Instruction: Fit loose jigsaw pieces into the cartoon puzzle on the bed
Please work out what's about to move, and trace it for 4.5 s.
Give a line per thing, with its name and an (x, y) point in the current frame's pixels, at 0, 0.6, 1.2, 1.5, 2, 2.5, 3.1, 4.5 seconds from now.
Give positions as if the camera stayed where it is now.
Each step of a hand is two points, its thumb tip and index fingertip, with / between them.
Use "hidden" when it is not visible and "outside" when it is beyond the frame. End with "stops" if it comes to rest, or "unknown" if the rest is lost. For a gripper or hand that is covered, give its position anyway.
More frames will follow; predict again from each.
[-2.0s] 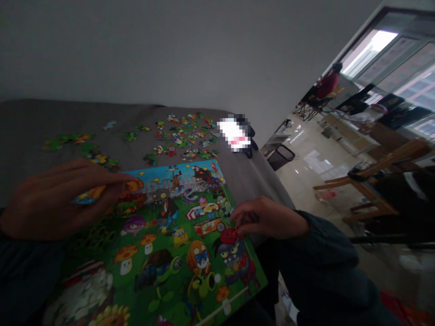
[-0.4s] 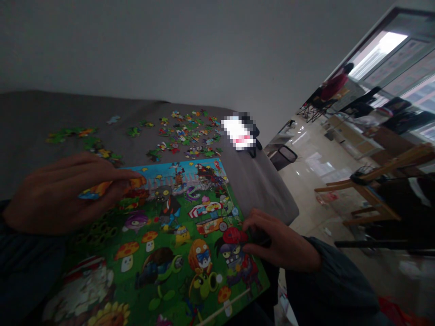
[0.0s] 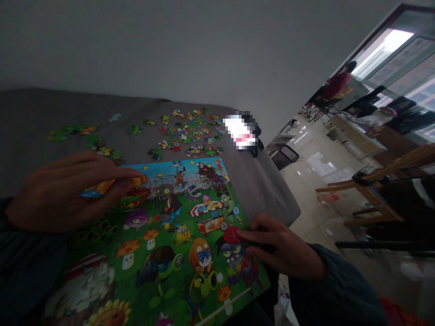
brown and white jigsaw piece: hidden hidden hidden hidden (218, 148) (200, 156) (162, 205) (165, 200)
left hand: (122, 183)/(138, 177) (122, 183)/(138, 177) (122, 183)/(139, 178) (122, 180)/(139, 177) (122, 182)/(140, 177) (130, 181)/(141, 177) (141, 186)/(151, 183) (147, 205)/(166, 199)
right hand: (248, 252)/(233, 233) (248, 250)/(233, 235) (246, 247)/(231, 233) (245, 202)/(231, 188) (216, 154)/(213, 148) (203, 165)/(193, 140) (180, 207)/(142, 203) (176, 214)/(168, 214)

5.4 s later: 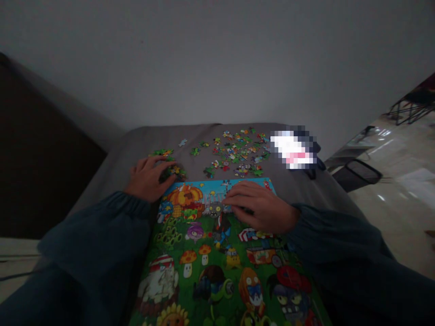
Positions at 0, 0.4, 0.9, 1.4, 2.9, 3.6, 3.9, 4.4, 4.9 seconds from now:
green and yellow jigsaw piece: (173, 169) (174, 169) (193, 179) (225, 227) (215, 206) (211, 325) outside (217, 324) (214, 325)
left hand: (175, 174)/(176, 164) (175, 173)/(174, 164) (189, 183)/(197, 174) (221, 230)/(237, 211) (212, 209)/(217, 204) outside outside/(222, 324) outside/(227, 323) outside/(222, 315)
right hand: (233, 209)/(222, 206) (234, 208)/(223, 207) (233, 208)/(221, 198) (231, 232)/(218, 219) (237, 203)/(224, 203) (239, 209)/(228, 208) (241, 208)/(229, 209) (240, 211)/(228, 212) (239, 213)/(227, 212)

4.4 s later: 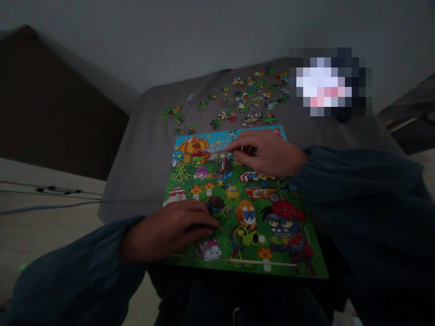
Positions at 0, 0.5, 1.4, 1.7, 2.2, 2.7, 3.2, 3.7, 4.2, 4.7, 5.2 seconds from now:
left hand: (210, 232)/(221, 230) (204, 238)/(216, 224) (183, 260)/(206, 248) (177, 248)/(200, 235) (214, 160)/(224, 156) (204, 152)/(215, 152) (203, 153)/(213, 152) (203, 153)/(213, 152) (203, 153)/(213, 152) (167, 124)/(171, 123) (174, 137)/(176, 134)
right hand: (236, 152)/(225, 155) (235, 154)/(224, 155) (229, 181)/(227, 184) (231, 172)/(227, 176) (229, 175)/(227, 177) (229, 181)/(226, 182) (229, 181)/(227, 183) (229, 184)/(225, 184) (229, 183)/(226, 184) (228, 156)/(222, 158) (227, 158)/(222, 162)

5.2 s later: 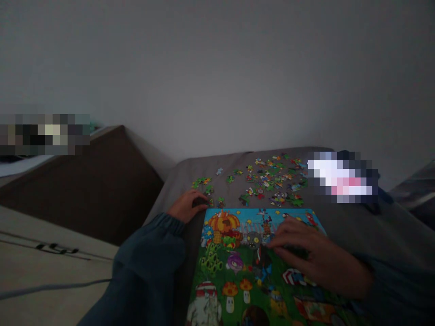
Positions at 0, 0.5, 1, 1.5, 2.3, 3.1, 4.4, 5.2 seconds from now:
green patterned jigsaw piece: (209, 202) (214, 192) (243, 251) outside outside outside hidden hidden
purple and red jigsaw piece: hidden hidden hidden hidden hidden hidden (278, 195) (254, 227)
left hand: (206, 205)/(207, 201) (210, 198)/(210, 193) (247, 254)/(241, 253) (247, 254)/(254, 245) (246, 258)/(253, 251) (244, 252)/(252, 248) (234, 227)/(240, 228) (260, 235)/(255, 242)
right hand: (274, 250)/(267, 252) (277, 236)/(270, 237) (249, 266)/(248, 256) outside outside outside (279, 201)/(277, 190) (258, 239)/(257, 224)

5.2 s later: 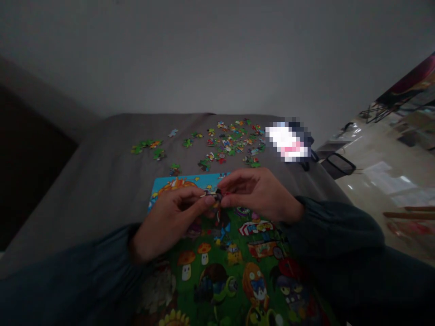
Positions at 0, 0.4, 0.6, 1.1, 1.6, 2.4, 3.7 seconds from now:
purple and red jigsaw piece: (214, 194) (215, 196) (213, 196) (213, 196) (248, 208) (291, 281) (290, 277)
left hand: (221, 200)/(215, 209) (225, 211)/(218, 223) (222, 209)/(214, 224) (212, 209)/(210, 217) (204, 201)/(209, 199) (209, 220)/(217, 212) (203, 219)/(214, 213)
right hand: (219, 206)/(218, 189) (219, 202)/(216, 190) (217, 202)/(214, 191) (218, 209)/(212, 196) (247, 219)/(235, 205) (297, 289)/(272, 254) (309, 288)/(290, 257)

